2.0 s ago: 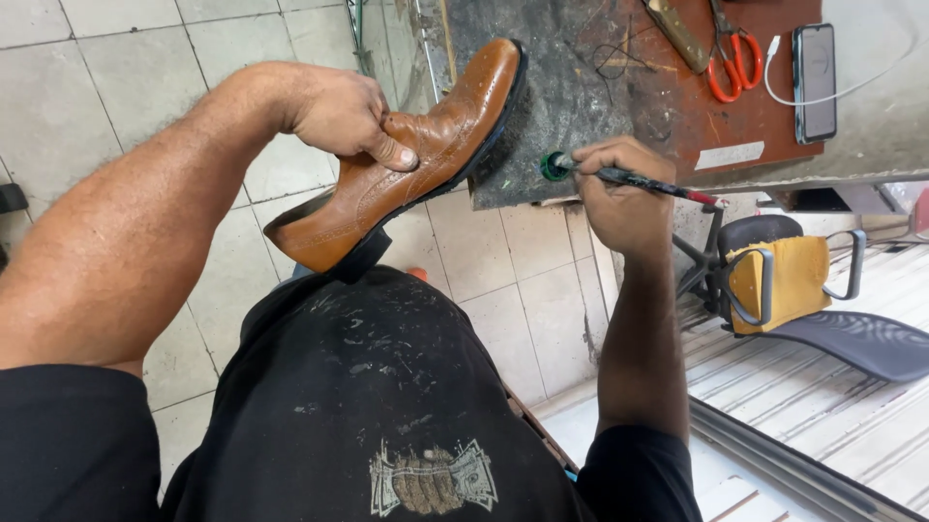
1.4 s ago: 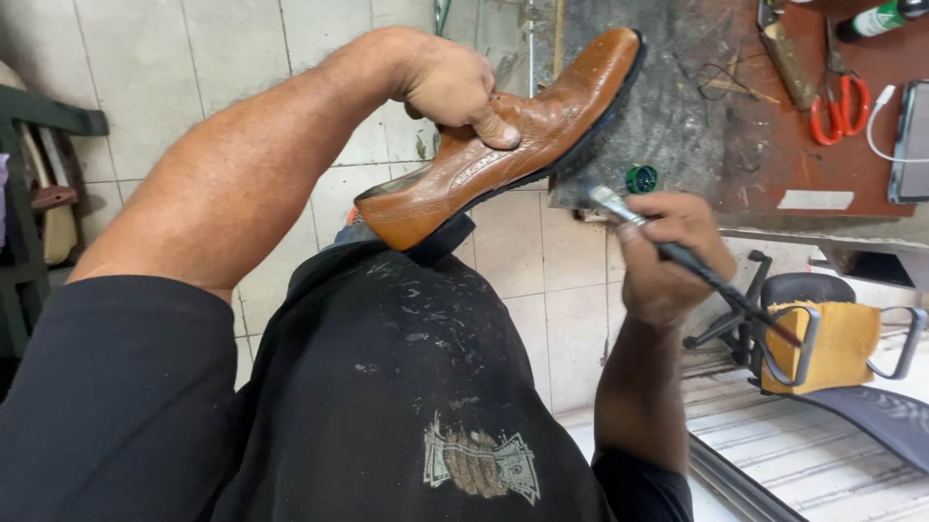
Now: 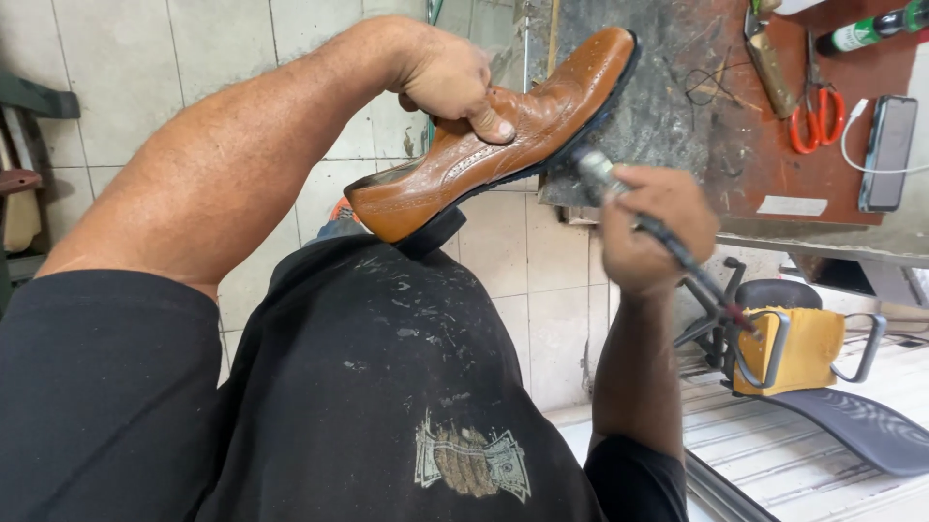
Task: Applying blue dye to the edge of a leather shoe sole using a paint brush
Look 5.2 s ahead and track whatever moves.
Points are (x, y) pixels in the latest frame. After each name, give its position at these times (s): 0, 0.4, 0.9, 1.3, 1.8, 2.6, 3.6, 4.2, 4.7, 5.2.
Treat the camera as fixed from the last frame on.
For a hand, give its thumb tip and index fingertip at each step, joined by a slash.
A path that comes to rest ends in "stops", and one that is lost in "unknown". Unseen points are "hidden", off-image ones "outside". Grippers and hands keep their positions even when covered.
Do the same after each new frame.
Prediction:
long paint brush with black and red handle: (668, 244) (716, 203) (690, 215) (741, 167) (780, 124) (749, 173) (604, 265) (564, 276) (578, 275) (545, 295)
left hand: (509, 143)/(452, 122) (505, 143)/(458, 132) (505, 146)/(459, 134) (502, 148)/(463, 139) (502, 147)/(459, 146) (499, 148)/(455, 139) (506, 152)/(448, 140) (510, 150)/(455, 132) (509, 153)/(451, 136) (512, 150)/(460, 139)
right hand: (608, 189)/(616, 210) (665, 154)/(666, 170) (634, 173)/(629, 192) (680, 134)/(679, 165) (703, 94)/(709, 105) (664, 144)/(676, 154) (559, 216)/(564, 232) (519, 231)/(523, 250) (525, 232)/(527, 250) (490, 255)/(496, 270)

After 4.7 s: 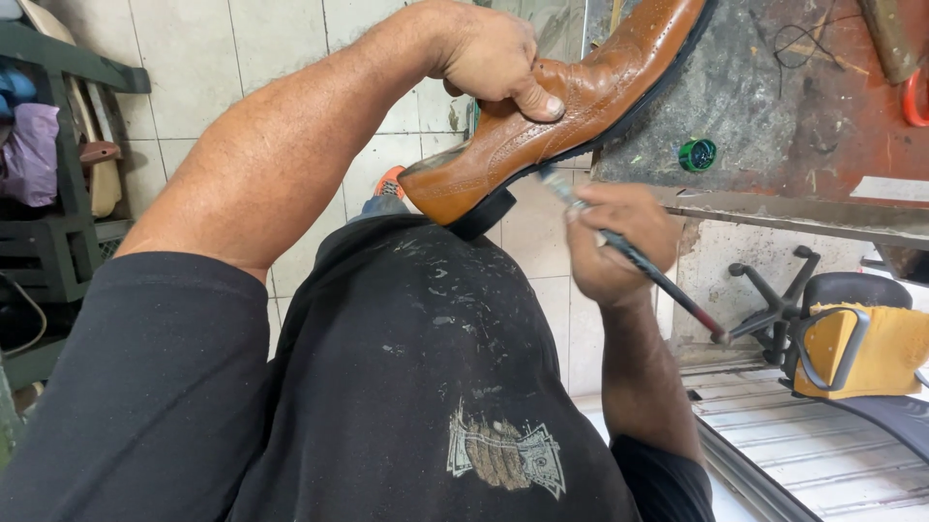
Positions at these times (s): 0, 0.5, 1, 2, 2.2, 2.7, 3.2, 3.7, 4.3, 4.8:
brown leather shoe: (556, 113) (563, 107) (556, 109) (552, 107) (551, 104) outside outside outside outside (353, 39)
long paint brush with black and red handle: (631, 254) (593, 274) (637, 265) (919, 73) (918, 44) (797, 191) (832, 192) (834, 171) (804, 134) (891, 171)
left hand: (562, 118)/(500, 99) (565, 115)/(509, 103) (563, 115)/(501, 101) (555, 114)/(500, 120) (552, 110)/(499, 115) outside outside (620, 26)/(612, 1) (496, 23)/(477, 23) (336, 98)/(262, 109)
right hand: (575, 205)/(576, 224) (535, 229)/(542, 245) (622, 202)/(611, 220) (818, 19)/(845, 31) outside (735, 153)/(744, 163) (779, 139)/(785, 156) (755, 128)/(767, 142) (727, 112)/(742, 117) (819, 115)/(865, 128)

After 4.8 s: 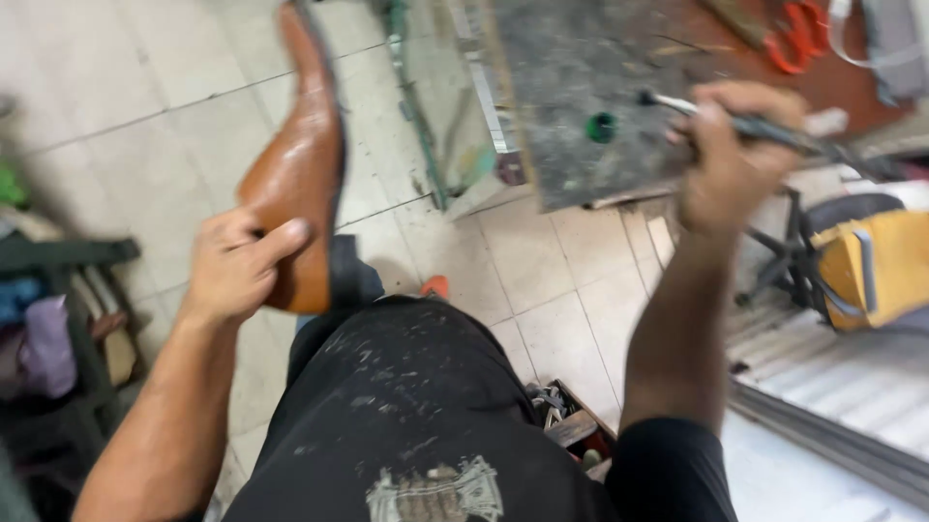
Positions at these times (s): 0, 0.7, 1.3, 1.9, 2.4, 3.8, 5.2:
brown leather shoe: (302, 171) (202, 142) (189, 173) (232, 193) (215, 240) (220, 202) (205, 190)
long paint brush with black and red handle: (769, 130) (359, 284) (291, 301) (353, 310) (475, 119) (382, 291) (293, 384)
left hand: (302, 221)/(243, 252) (189, 203)/(196, 211) (174, 243)/(189, 234) (198, 267)/(194, 270) (157, 314)/(99, 318) (197, 277)/(182, 286) (223, 232)/(143, 252)
right hand: (696, 105)/(732, 106) (282, 256)/(292, 267) (215, 247)/(242, 276) (269, 244)/(296, 271) (386, 94)/(393, 109) (281, 268)/(316, 276) (236, 380)/(251, 387)

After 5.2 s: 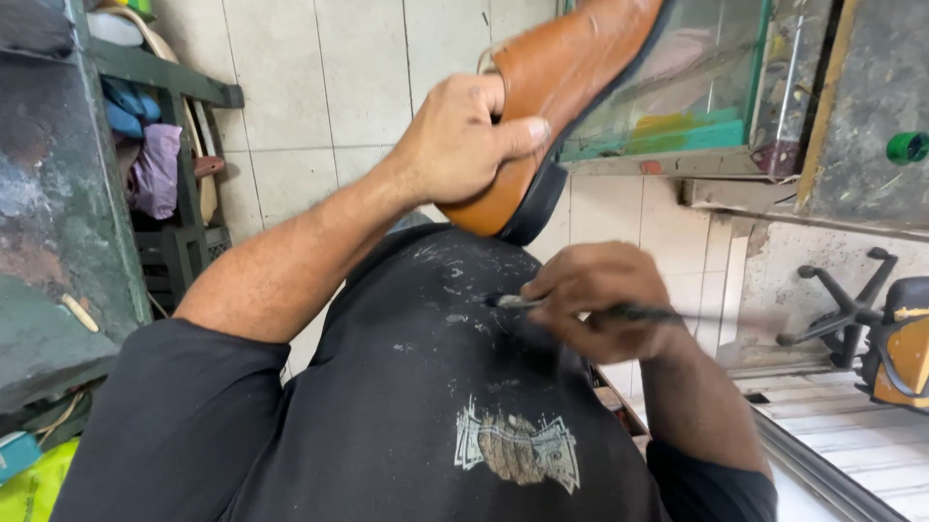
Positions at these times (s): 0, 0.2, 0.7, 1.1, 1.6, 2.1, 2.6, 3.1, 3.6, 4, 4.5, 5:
brown leather shoe: (559, 84) (543, 67) (554, 75) (534, 68) (528, 116) (547, 108) (562, 102) (580, 101) (529, 107) (568, 102) (592, 99) (622, 33)
long paint brush with black and red handle: (631, 312) (701, 219) (687, 241) (679, 235) (633, 194) (737, 209) (769, 206) (765, 172) (821, 239) (854, 176) (920, 139) outside
left hand: (537, 132)/(474, 129) (529, 110)/(466, 112) (539, 117)/(477, 117) (528, 99)/(472, 107) (525, 181)/(511, 132) (535, 175)/(546, 117) (535, 194)/(551, 132) (521, 223)/(544, 157) (540, 132)/(555, 22) (566, 105)/(577, 51) (599, 103)/(609, 42) (608, 77)/outside
right hand: (560, 288)/(571, 299) (622, 204)/(649, 204) (596, 199)/(607, 219) (608, 182)/(609, 203) (642, 191)/(641, 187) (637, 169)/(652, 196) (645, 181)/(674, 207) (652, 164)/(686, 182) (696, 206)/(715, 210) (709, 128)/(723, 172) (757, 104)/(765, 145) (868, 127)/(913, 144)

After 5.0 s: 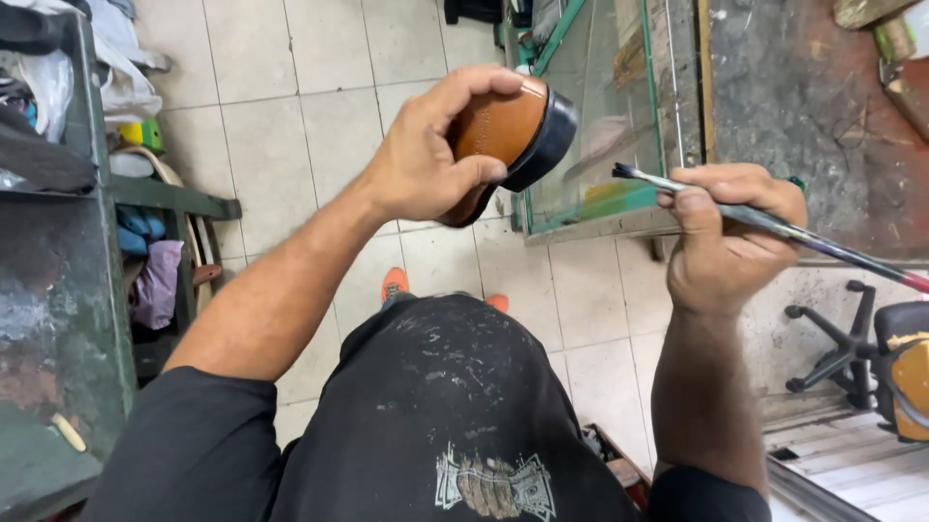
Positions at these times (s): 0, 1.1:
brown leather shoe: (501, 142) (493, 222)
long paint brush with black and red handle: (777, 226) (748, 227)
left hand: (500, 171)/(508, 83) (552, 152)/(556, 82)
right hand: (691, 184)/(722, 192) (645, 177)/(652, 202)

